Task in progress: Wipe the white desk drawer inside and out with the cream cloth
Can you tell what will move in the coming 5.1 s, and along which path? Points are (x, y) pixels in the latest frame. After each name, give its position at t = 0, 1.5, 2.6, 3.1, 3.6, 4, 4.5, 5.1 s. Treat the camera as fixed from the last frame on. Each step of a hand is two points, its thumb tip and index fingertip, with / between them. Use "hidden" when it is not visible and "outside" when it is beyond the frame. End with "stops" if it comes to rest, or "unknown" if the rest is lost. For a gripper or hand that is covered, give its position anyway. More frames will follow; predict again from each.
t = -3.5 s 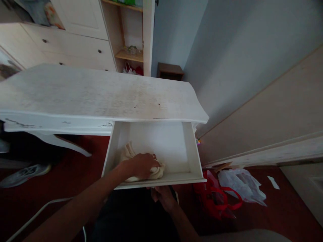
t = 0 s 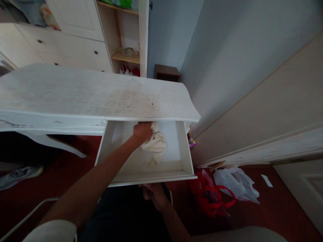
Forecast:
cream cloth: (155, 143) (140, 146) (163, 160) (145, 159) (123, 158) (125, 156) (127, 143) (133, 141)
left hand: (149, 130)/(149, 126) (139, 126)/(140, 125) (175, 160)/(180, 156) unknown

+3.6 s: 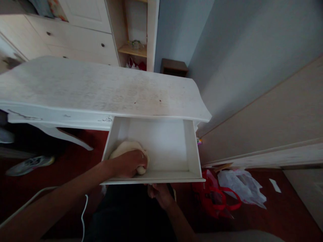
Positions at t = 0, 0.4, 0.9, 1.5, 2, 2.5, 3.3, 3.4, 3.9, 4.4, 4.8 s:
cream cloth: (129, 154) (130, 152) (133, 139) (138, 137) (163, 133) (168, 134) (132, 93) (128, 93) stops
white desk drawer: (153, 150) (155, 150) (154, 150) (155, 152) (153, 150) (151, 151) (151, 149) (151, 149) (152, 149) (149, 147) (152, 137)
left hand: (138, 169)/(147, 170) (129, 156)/(140, 142) (134, 133)/(142, 123) (144, 129)/(152, 123) (170, 129)/(177, 126) (170, 127)/(185, 117) (125, 94)/(120, 79) (108, 89)/(109, 85) (92, 94)/(93, 91) (95, 96)/(97, 94) (96, 98)/(100, 97)
right hand: (152, 182)/(146, 187) (153, 183)/(146, 186) (153, 182)/(147, 184) (153, 183)/(148, 183) (153, 181)/(147, 184) (153, 182)/(146, 184) (154, 182)/(145, 181) (156, 183)/(147, 182) (156, 182)/(148, 182) (155, 174)/(145, 179) (158, 152)/(151, 158)

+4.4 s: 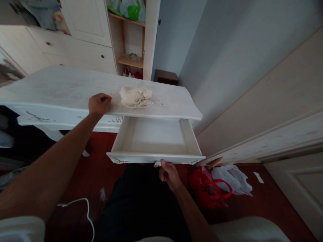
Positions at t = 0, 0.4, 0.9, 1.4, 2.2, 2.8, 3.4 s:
cream cloth: (136, 97) (136, 97) (136, 97) (136, 97) (136, 97) (138, 99) (127, 131)
white desk drawer: (156, 140) (158, 133) (157, 126) (156, 123) stops
left hand: (109, 100)/(110, 99) (110, 101)/(112, 101) (111, 102)/(113, 105) (111, 102)/(113, 106) (111, 102)/(113, 106) (139, 92)/(124, 82) (125, 132)/(120, 125)
right hand: (163, 160)/(154, 167) (164, 144)/(157, 150) (160, 125)/(156, 131) (159, 119)/(156, 125) (154, 95)/(154, 98) (177, 95)/(177, 98) (176, 96)/(175, 99)

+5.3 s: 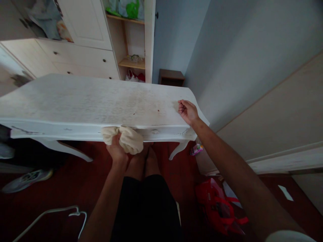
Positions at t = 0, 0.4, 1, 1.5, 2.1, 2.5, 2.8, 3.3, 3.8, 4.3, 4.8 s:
cream cloth: (124, 139) (129, 142) hidden hidden (141, 100) (140, 111) (138, 111) (136, 112) (136, 114) (136, 115) (139, 114)
white desk drawer: (155, 132) (155, 132) (155, 132) (155, 132) (155, 132) (155, 132) (155, 132) (154, 132) (154, 134) (150, 149) (157, 162)
left hand: (121, 135)/(120, 134) (135, 144)/(128, 137) unknown
right hand: (180, 99)/(180, 102) (180, 100)/(180, 103) (180, 99)/(180, 103) (180, 100)/(179, 103) (179, 101)/(178, 104) (180, 112)/(177, 115) (164, 122)/(161, 124) (140, 105)/(142, 87) (137, 116)/(139, 99) (130, 115)/(142, 104) (138, 115)/(142, 105)

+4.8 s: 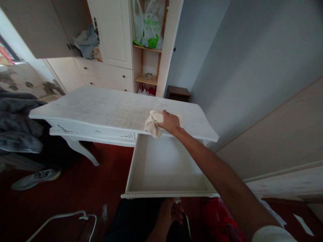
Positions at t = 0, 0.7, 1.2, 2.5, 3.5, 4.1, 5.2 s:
cream cloth: (158, 123) (181, 152) (180, 159) (183, 153) (154, 149) (151, 183) (189, 176)
white desk drawer: (171, 168) (170, 167) (169, 168) (169, 167) (171, 167) (171, 167) (163, 170)
right hand: (158, 123)/(162, 115) (185, 146)/(186, 141) (176, 152)/(180, 144) (173, 147)/(179, 140) (138, 151)/(140, 144) (137, 192)/(138, 188) (188, 187)/(176, 170)

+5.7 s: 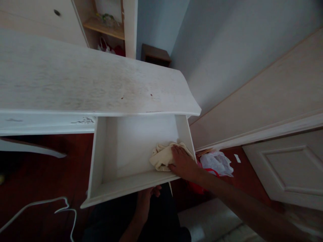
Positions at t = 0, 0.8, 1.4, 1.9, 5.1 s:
cream cloth: (168, 157) (164, 138) (159, 150) (164, 142) (177, 161)
right hand: (170, 164)/(170, 148) (169, 133)/(161, 125) (160, 153)/(170, 138) (166, 141)/(174, 131) (180, 157)/(173, 159)

